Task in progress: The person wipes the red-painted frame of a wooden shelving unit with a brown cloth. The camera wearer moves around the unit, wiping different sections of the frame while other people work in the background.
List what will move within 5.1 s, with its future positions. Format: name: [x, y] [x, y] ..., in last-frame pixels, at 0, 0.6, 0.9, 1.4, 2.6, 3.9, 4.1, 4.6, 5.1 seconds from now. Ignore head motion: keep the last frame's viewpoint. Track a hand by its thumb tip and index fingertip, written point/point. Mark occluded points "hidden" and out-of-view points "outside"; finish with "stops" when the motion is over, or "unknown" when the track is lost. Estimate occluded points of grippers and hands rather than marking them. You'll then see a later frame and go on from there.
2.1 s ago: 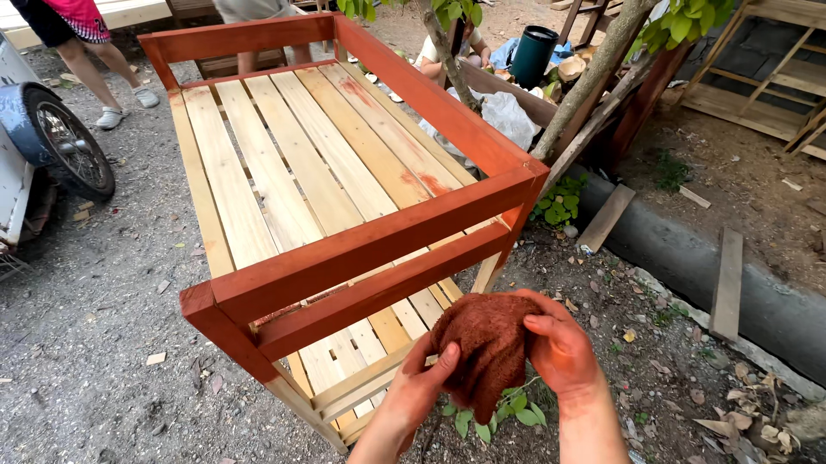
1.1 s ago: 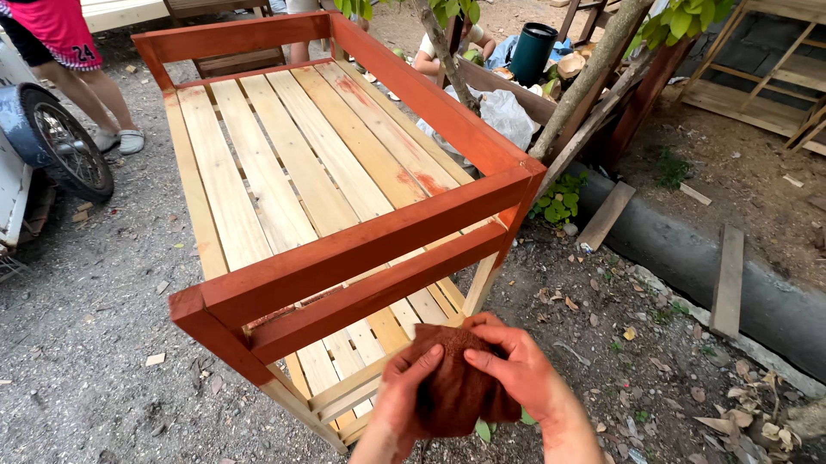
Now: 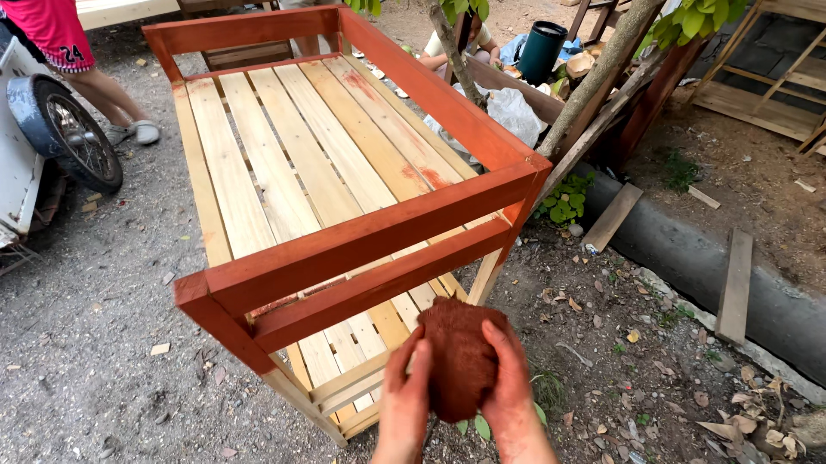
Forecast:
brown cloth: [458, 353] [464, 336] [468, 283] [494, 277] [486, 286] [431, 314] [422, 318] [487, 266] [427, 309]
left hand: [427, 343]/[418, 331] [433, 332]/[423, 327] [385, 354]/[380, 344] [376, 342]/[357, 329] [391, 335]/[354, 311] [366, 351]/[349, 315] [365, 348]/[361, 316] [358, 367]/[351, 333] [341, 381]/[347, 349]
right hand: [490, 332]/[475, 318] [472, 313]/[482, 305] [479, 269]/[518, 270] [496, 260]/[515, 264] [487, 267]/[503, 258] [430, 297]/[456, 284] [423, 297]/[434, 290] [477, 256]/[497, 243] [418, 299]/[437, 278]

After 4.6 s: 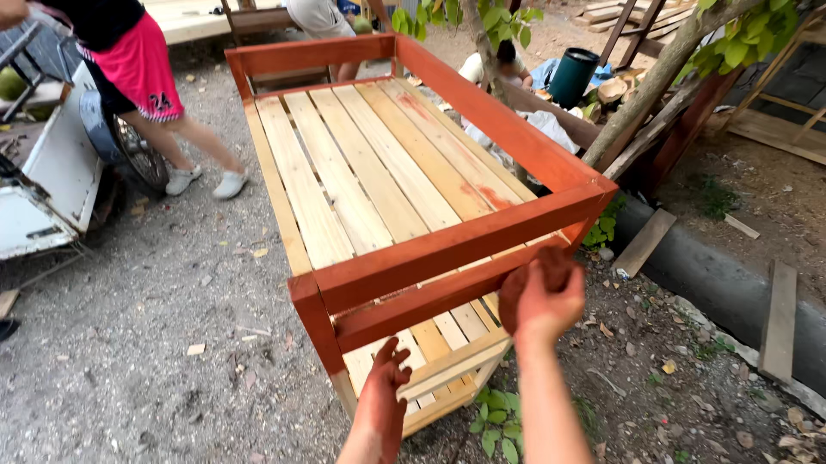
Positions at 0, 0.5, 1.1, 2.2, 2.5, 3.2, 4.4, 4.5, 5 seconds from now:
brown cloth: [532, 284] [471, 323] [402, 355] [530, 290] [401, 356] [371, 376] [312, 311] [312, 291] [320, 271]
left hand: [400, 377]/[391, 343] [380, 390]/[384, 359] [331, 421]/[327, 390] [339, 395]/[323, 372] [306, 417]/[289, 393] [278, 399]/[267, 373] [279, 321]/[292, 297] [282, 299]/[294, 274] [305, 250]/[324, 234]
right hand: [522, 273]/[542, 261] [462, 312]/[481, 293] [387, 340]/[400, 327] [528, 281]/[546, 271] [396, 350]/[414, 320] [345, 387]/[357, 347] [304, 318]/[329, 287] [301, 300]/[329, 269] [315, 246]/[337, 236]

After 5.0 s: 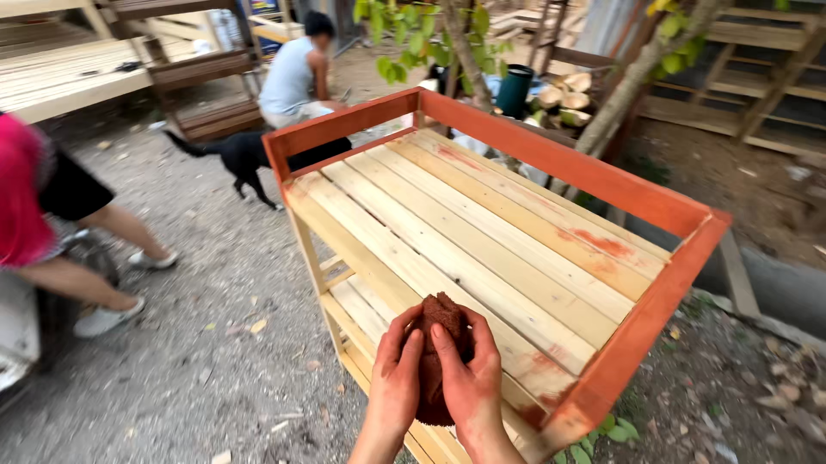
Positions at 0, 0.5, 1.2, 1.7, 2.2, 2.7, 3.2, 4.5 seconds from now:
brown cloth: [438, 351] [418, 366] [500, 450] outside outside outside outside [459, 453]
left hand: [415, 333]/[421, 309] [401, 340]/[419, 320] [481, 396]/[487, 389] [430, 363]/[439, 357] [459, 424]/[469, 421] outside [474, 462]/[492, 458] [424, 383]/[433, 379]
right hand: [431, 327]/[440, 309] [427, 348]/[454, 323] [491, 445]/[539, 436] outside outside outside outside [453, 442]/[474, 443]

